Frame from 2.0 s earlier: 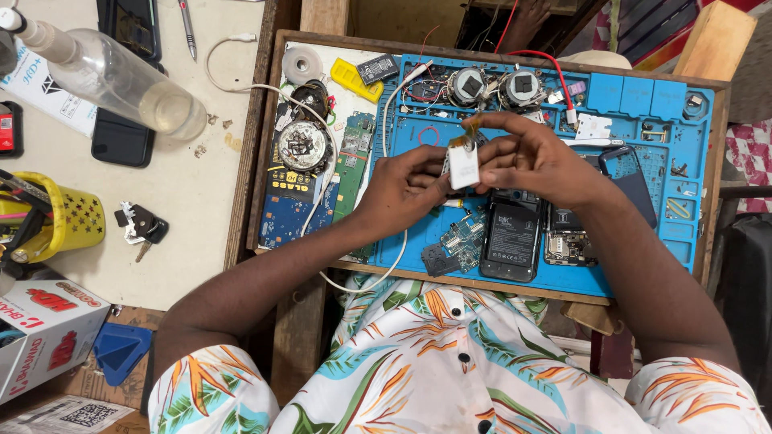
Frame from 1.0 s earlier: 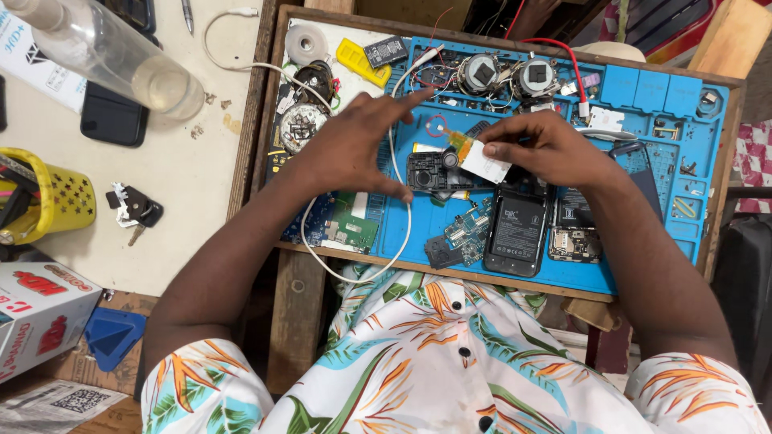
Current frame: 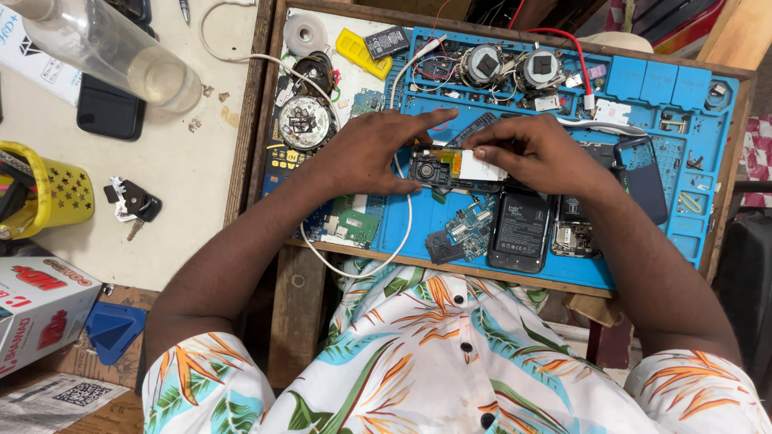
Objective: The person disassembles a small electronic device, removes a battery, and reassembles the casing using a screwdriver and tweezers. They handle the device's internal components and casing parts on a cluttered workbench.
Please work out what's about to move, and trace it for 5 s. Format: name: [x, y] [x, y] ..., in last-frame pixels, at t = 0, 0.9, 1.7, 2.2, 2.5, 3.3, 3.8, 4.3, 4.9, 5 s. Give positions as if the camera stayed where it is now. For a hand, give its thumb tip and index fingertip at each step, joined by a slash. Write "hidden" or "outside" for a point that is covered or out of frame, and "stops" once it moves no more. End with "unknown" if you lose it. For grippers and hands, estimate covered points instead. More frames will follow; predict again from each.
left hand: [416, 194]/[456, 108] [430, 170]/[450, 92] [418, 164]/[438, 139] [426, 175]/[447, 148] [435, 181]/[456, 144] [432, 175]/[433, 152] [419, 194]/[404, 184] [422, 182]/[423, 154] [427, 188]/[449, 116] [425, 190]/[449, 118]
right hand: [478, 154]/[469, 145] [495, 155]/[483, 139] [495, 168]/[489, 171] [494, 161]/[493, 171] [503, 146]/[509, 148] [489, 152]/[483, 136] [482, 157]/[473, 149] stops

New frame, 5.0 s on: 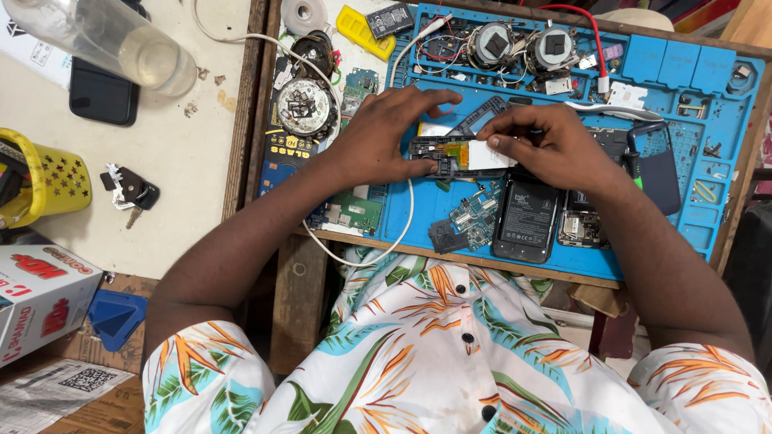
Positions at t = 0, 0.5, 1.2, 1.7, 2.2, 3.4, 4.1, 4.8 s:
phone circuit board with white display backing and orange flex cable: [487, 156] [482, 156] [479, 161] [478, 158] [476, 159] [475, 155] [475, 148] [476, 141]
left hand: [429, 174]/[456, 97] [421, 186]/[443, 132] [409, 193]/[444, 136] [411, 193]/[444, 137] [412, 195]/[443, 139] [412, 191]/[441, 136] [413, 189]/[437, 132] [414, 188]/[437, 130]
right hand: [492, 142]/[483, 133] [490, 146]/[481, 137] [485, 149]/[476, 140] [482, 146]/[481, 138] [479, 152]/[482, 139] [497, 135]/[496, 124] [506, 142]/[503, 127] [514, 132]/[511, 119]

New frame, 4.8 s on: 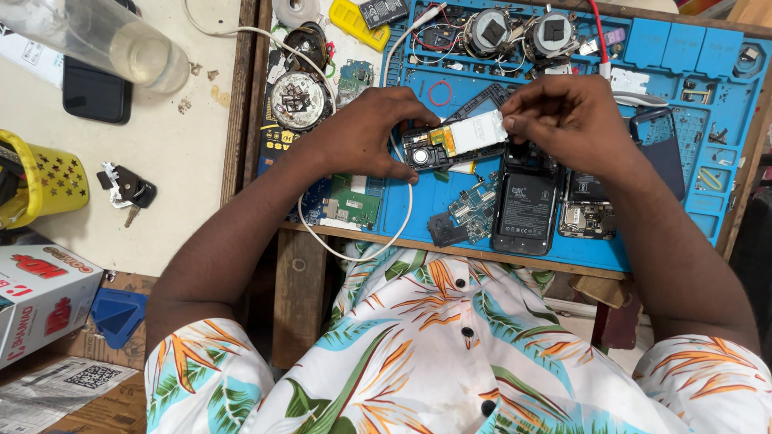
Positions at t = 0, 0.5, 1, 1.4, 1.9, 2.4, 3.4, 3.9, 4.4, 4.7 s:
phone circuit board with white display backing and orange flex cable: [474, 133] [474, 131] [475, 130] [476, 131] [476, 127] [475, 130] [477, 141] [476, 146] [475, 150] [473, 141]
black phone back housing: [452, 143] [452, 144] [452, 144] [454, 147] [454, 147] [453, 147] [456, 149] [455, 151] [455, 158] [458, 160]
left hand: [411, 181]/[433, 122] [412, 182]/[434, 122] [412, 183]/[434, 123] [414, 187]/[436, 127] [413, 186]/[434, 126] [414, 187]/[434, 126] [412, 184]/[440, 125] [411, 187]/[439, 130] [417, 204]/[442, 135] [445, 209]/[458, 127]
right hand: [512, 122]/[509, 109] [509, 122]/[507, 109] [511, 124]/[507, 112] [517, 120]/[507, 112] [514, 120]/[509, 108] [512, 129]/[507, 112] [509, 127]/[503, 114] stops

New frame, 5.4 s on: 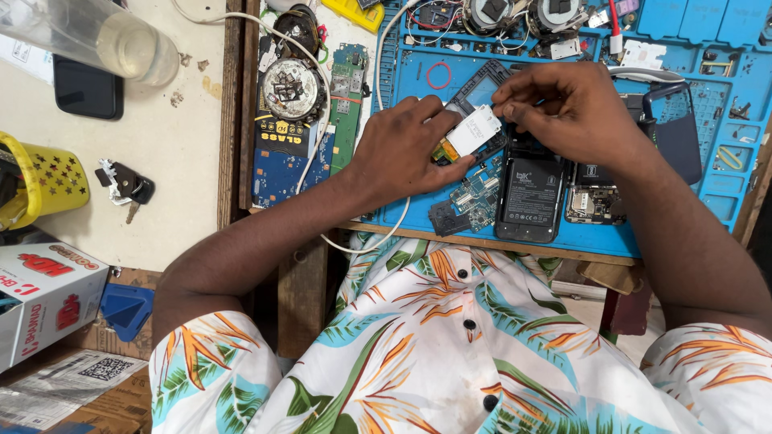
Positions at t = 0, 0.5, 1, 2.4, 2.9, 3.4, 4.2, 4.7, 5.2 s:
black phone back housing: [466, 146] [469, 149] [469, 150] [470, 150] [471, 150] [470, 151] [469, 157] stops
right hand: [506, 110]/[500, 98] [511, 117]/[501, 100] [507, 137]/[494, 96] [510, 131]/[502, 97] [514, 132]/[502, 94] [518, 113]/[502, 95] [513, 143]/[496, 119] [510, 144]/[493, 121] [514, 133]/[504, 110]

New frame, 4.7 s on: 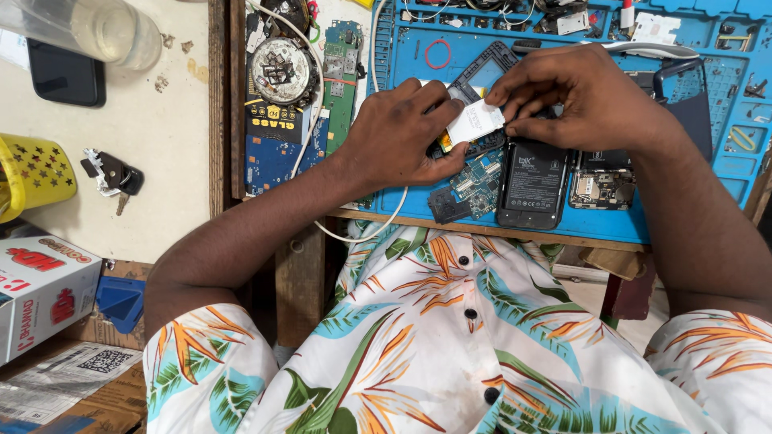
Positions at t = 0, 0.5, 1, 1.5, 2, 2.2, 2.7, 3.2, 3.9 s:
left hand: [464, 148]/[450, 111] [462, 151]/[454, 111] [464, 166]/[456, 113] [464, 170]/[459, 113] [468, 168]/[459, 112] stops
right hand: [513, 125]/[495, 101] [516, 114]/[506, 89] [509, 119]/[497, 92] [503, 119]/[496, 97] [509, 113]/[499, 93] [507, 119]/[498, 95] stops

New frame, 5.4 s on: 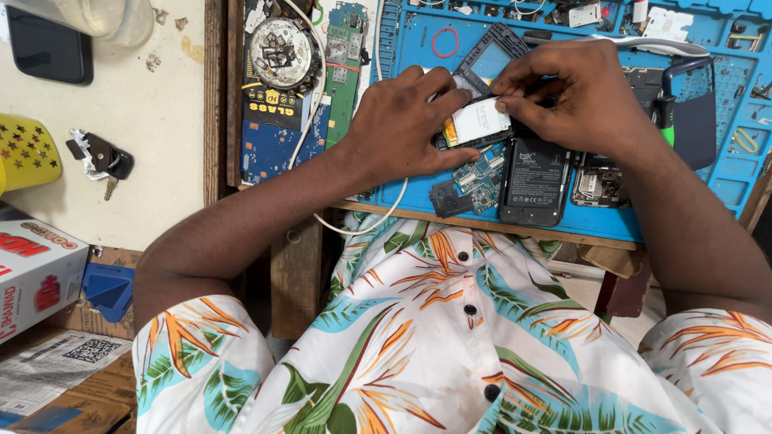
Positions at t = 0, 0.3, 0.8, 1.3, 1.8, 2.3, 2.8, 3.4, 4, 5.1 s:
black phone back housing: [466, 133] [464, 134] [456, 136] [453, 135] [451, 133] [450, 134] [450, 133] [450, 133] [465, 136] [461, 125]
left hand: [477, 159]/[464, 98] [452, 174]/[466, 100] [439, 122]/[449, 104] [440, 125]/[442, 107] [434, 106]/[446, 98] [409, 132]/[443, 107] [410, 139]/[443, 105] [407, 137]/[437, 108] [447, 168]/[463, 113] [462, 154]/[461, 104]
right hand: [503, 104]/[503, 85] [504, 107]/[504, 93] [494, 139]/[489, 107] [493, 146]/[489, 107] [492, 144]/[487, 106] [492, 142]/[488, 103] [492, 143]/[488, 104] [493, 146]/[488, 107] [503, 150]/[495, 106] [497, 143]/[501, 95]

